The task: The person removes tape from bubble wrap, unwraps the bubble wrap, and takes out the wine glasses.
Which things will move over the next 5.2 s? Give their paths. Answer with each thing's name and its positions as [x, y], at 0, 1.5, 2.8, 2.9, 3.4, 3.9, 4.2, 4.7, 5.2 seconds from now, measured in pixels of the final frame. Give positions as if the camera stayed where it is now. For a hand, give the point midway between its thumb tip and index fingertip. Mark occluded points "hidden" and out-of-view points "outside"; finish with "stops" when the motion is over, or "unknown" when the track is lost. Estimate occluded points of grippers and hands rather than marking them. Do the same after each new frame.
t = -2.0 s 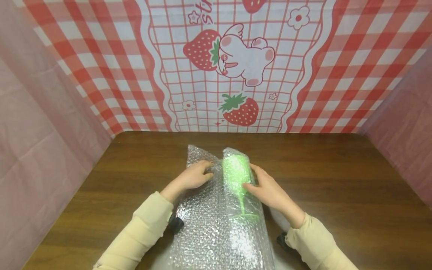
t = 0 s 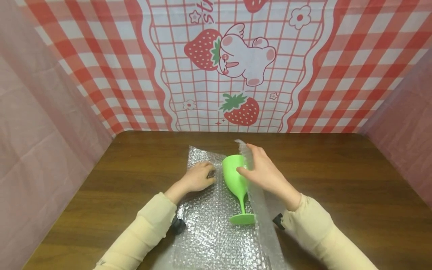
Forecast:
clear bubble wrap sheet: [224, 212] [229, 211] [232, 210] [233, 210] [235, 211] [236, 210] stops
right hand: [247, 154] [260, 154] [268, 156] [269, 157] [273, 158] [277, 160] [279, 160] [283, 161] [286, 163]

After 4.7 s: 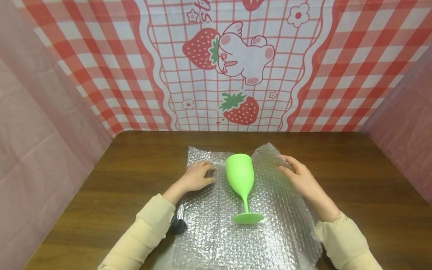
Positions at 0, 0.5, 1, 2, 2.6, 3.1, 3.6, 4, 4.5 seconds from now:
left hand: [219, 173] [219, 173] [219, 173] [219, 175] [219, 176] [219, 178] [217, 182] stops
right hand: [283, 160] [285, 162] [289, 165] [291, 168] [291, 176] [291, 181] stops

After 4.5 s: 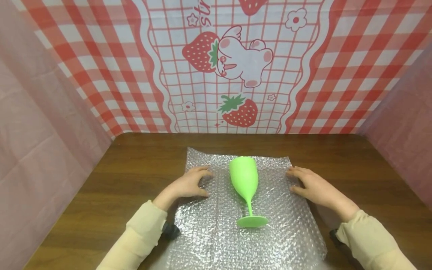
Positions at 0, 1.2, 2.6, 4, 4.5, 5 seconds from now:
green plastic wine glass: [245, 182] [245, 182] [244, 182] [245, 182] [243, 181] [247, 173]
left hand: [215, 183] [193, 170] [198, 183] stops
right hand: [291, 181] [267, 167] [255, 185] [256, 185] [255, 186] [257, 179]

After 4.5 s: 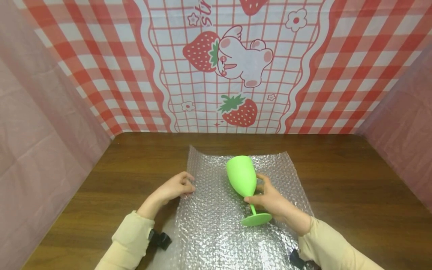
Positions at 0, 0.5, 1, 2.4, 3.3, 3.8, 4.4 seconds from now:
green plastic wine glass: [243, 181] [247, 173] [251, 169] [287, 155] [321, 145] [334, 142] [342, 144]
right hand: [255, 186] [257, 178] [259, 176] [281, 158] [314, 145] [328, 145] [338, 144]

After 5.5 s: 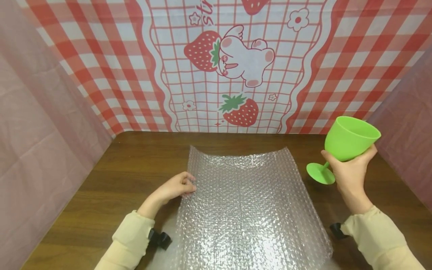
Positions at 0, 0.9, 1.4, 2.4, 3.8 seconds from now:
green plastic wine glass: [346, 145] [341, 150] [338, 153] [334, 155] [334, 156]
left hand: [200, 184] [200, 184] [199, 184] [199, 185] [198, 171]
right hand: [345, 144] [341, 148] [339, 151] [335, 155] [355, 137]

